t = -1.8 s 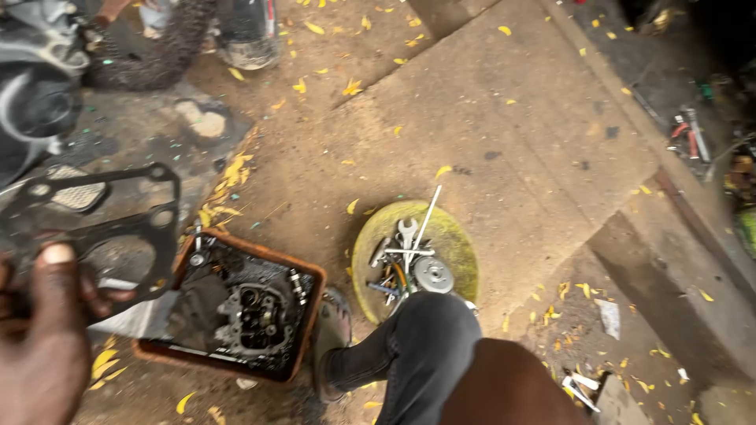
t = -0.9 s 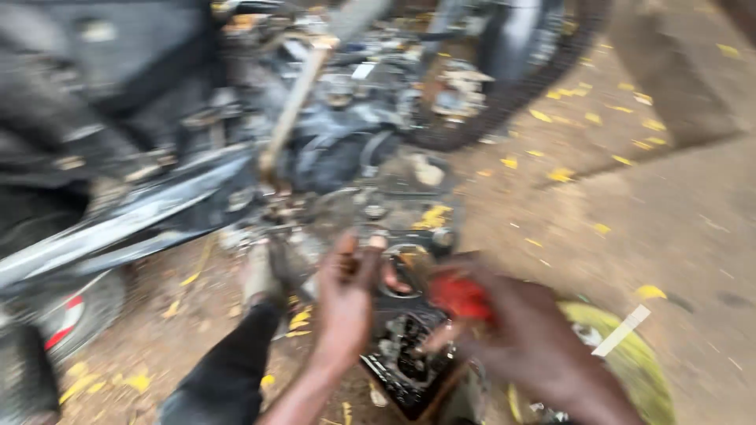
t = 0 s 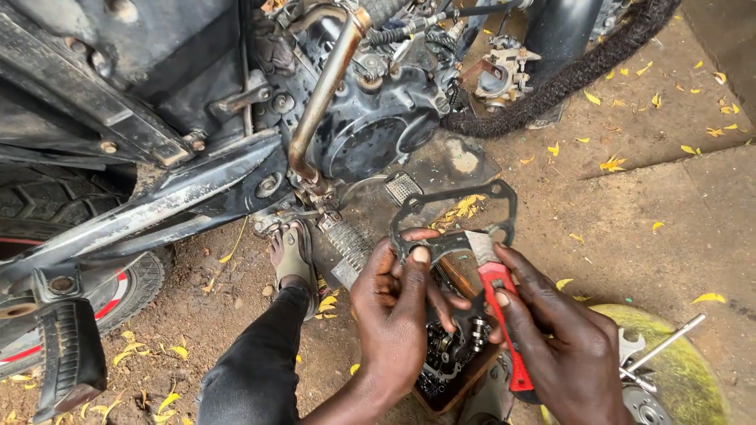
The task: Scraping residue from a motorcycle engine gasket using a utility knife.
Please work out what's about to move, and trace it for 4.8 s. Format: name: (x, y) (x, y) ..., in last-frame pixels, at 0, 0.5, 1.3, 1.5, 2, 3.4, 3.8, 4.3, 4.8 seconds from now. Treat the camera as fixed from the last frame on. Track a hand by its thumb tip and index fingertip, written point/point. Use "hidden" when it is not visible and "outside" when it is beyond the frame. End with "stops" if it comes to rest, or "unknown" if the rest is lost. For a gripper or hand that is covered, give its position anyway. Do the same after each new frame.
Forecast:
red utility knife: (501, 301) (501, 302) (492, 305) (490, 305) (489, 306) (470, 312) (466, 316) (469, 319) (481, 316)
left hand: (418, 249)/(434, 235) (413, 256)/(420, 257) (410, 255)/(411, 267) (409, 255)/(415, 252) stops
right hand: (502, 300)/(508, 248) (498, 303)/(502, 254) (488, 300)/(495, 251) (484, 302)/(489, 255) (485, 303)/(488, 259) (474, 310)/(476, 262) (471, 311)/(472, 268) (481, 311)/(481, 269) (487, 308)/(490, 264)

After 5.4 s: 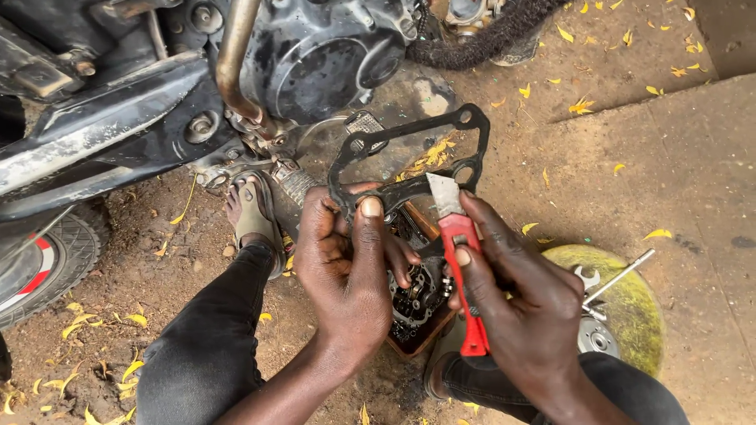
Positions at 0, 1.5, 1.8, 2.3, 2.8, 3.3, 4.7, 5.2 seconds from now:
black engine head gasket: (411, 187) (398, 190) (434, 197) (455, 219) (472, 224) (475, 228) (473, 231) (464, 229)
red utility knife: (461, 257) (440, 260) (571, 234) (521, 252) (559, 234) (550, 253) (535, 246) (524, 245)
left hand: (372, 206)/(376, 198) (376, 207)/(381, 200) (392, 214)/(398, 206) (435, 229)/(440, 227) (442, 228)/(440, 230) stops
right hand: (470, 252)/(480, 197) (458, 250)/(474, 193) (533, 226)/(534, 190) (463, 228)/(472, 201) (520, 188)/(523, 193) (497, 214)/(504, 206) (508, 207)/(512, 213) (491, 225)/(493, 221)

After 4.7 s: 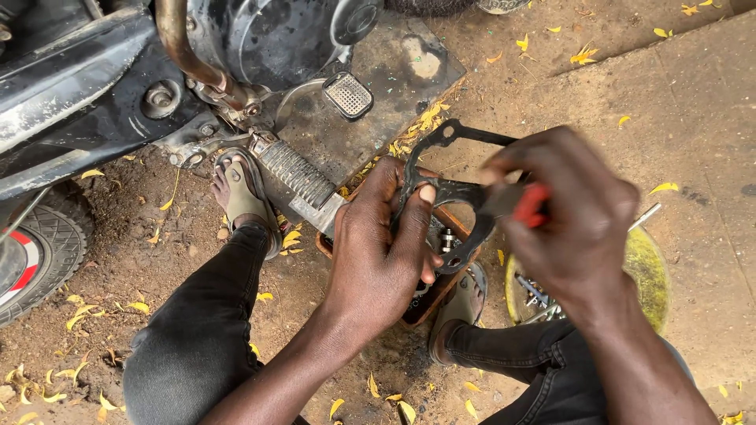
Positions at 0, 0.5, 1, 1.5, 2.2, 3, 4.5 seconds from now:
black engine head gasket: (461, 191) (451, 191) (463, 190) (469, 177) (460, 182) (466, 178) (485, 162)
red utility knife: (529, 204) (517, 204) (575, 176) (604, 167) (590, 173) (604, 169) (633, 155)
left hand: (428, 192)/(424, 198) (429, 190)/(425, 196) (414, 175)/(429, 194) (380, 159)/(385, 145) (397, 172)/(397, 163) (357, 154)/(352, 119) (402, 182)/(406, 175)
right hand: (499, 163)/(503, 170) (481, 185)/(483, 180) (534, 151)/(526, 158) (549, 147)/(542, 156) (532, 154)/(530, 160) (548, 148)/(541, 161) (581, 132)/(586, 130)

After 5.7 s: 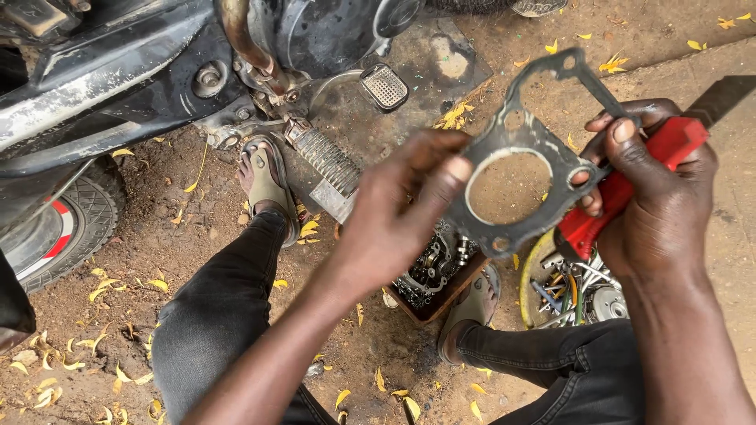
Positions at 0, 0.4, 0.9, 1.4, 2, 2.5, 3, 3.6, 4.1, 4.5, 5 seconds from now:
black engine head gasket: (526, 136) (500, 143) (507, 168) (496, 168) (485, 164) (472, 157) (462, 141) stops
red utility knife: (661, 153) (655, 168) (615, 153) (591, 162) (548, 182) (556, 180) (561, 175) (538, 192) (535, 190) (536, 188) (552, 175)
left hand: (462, 171)/(471, 154) (451, 170)/(460, 160) (467, 189)/(472, 164) (465, 190)/(473, 167) (461, 194)/(469, 167) (458, 190)/(460, 178) (455, 201)/(453, 192) (454, 193)/(448, 191) (453, 185)/(442, 186) stops
right hand: (610, 122)/(605, 134) (696, 112)/(622, 120) (581, 133)/(610, 112) (552, 146)/(583, 118) (524, 163)/(529, 145) (522, 166)/(532, 143) (522, 172)/(530, 146) (511, 176)/(520, 146) (509, 172)/(516, 143) (510, 170)/(514, 143) (517, 170)/(522, 139)

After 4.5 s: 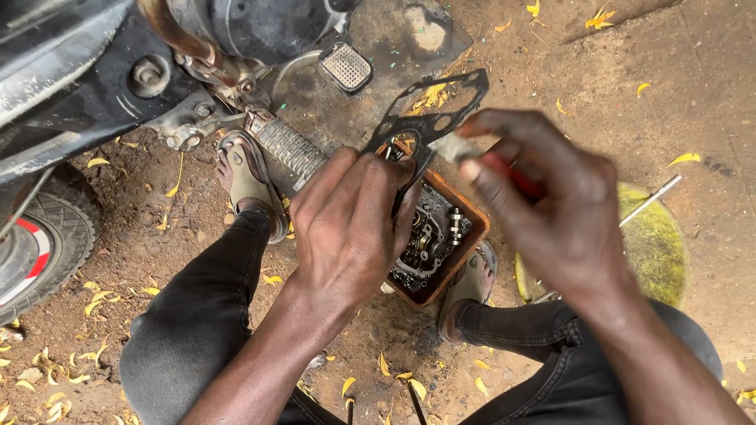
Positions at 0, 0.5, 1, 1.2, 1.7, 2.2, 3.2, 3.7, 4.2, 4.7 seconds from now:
black engine head gasket: (417, 123) (419, 124) (418, 125) (413, 118) (412, 116) (421, 126) (434, 141) (429, 138) (439, 142) (463, 174)
red utility knife: (502, 171) (516, 156) (509, 156) (500, 160) (490, 172) (484, 170) (547, 109) (528, 124) (542, 164) (599, 151)
left hand: (409, 179)/(396, 181) (413, 180)/(399, 180) (413, 183)/(403, 178) (410, 174)/(399, 183) (415, 171)/(398, 176) (416, 175)/(400, 169) (416, 174)/(403, 171) (415, 172)/(402, 169) (405, 154)/(395, 168) (429, 171)/(412, 188)
right hand: (473, 154)/(476, 124) (479, 154)/(482, 119) (471, 163)/(469, 126) (464, 169)/(465, 134) (454, 172)/(459, 138) (460, 164)/(468, 126) (523, 110)/(534, 77) (506, 117)/(515, 88) (517, 122)/(541, 67) (527, 130)/(597, 73)

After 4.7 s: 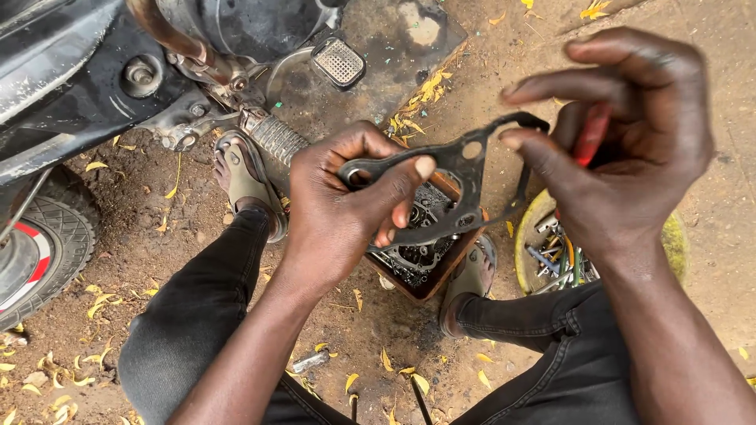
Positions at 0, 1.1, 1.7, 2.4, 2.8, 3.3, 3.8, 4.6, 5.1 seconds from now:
black engine head gasket: (455, 165) (473, 147) (483, 112) (465, 107) (462, 111) (462, 118) (458, 123) (452, 126) (450, 127)
red utility knife: (591, 136) (594, 129) (620, 131) (541, 99) (521, 117) (515, 127) (508, 135) (509, 139) (510, 141)
left hand: (420, 164)/(404, 182) (420, 159)/(417, 149) (411, 152)/(425, 143) (400, 148)/(414, 136) (400, 155)/(410, 138) (410, 161)/(415, 138) (414, 162)/(413, 150) (410, 163)/(411, 147) (410, 165)/(410, 142)
right hand: (518, 118)/(584, 55) (515, 112)/(525, 104) (656, 46)/(602, 45) (514, 102)/(545, 57) (496, 121)/(507, 71) (485, 133)/(491, 78) (475, 143)/(482, 88) (467, 151)/(482, 91) (467, 154)/(478, 92)

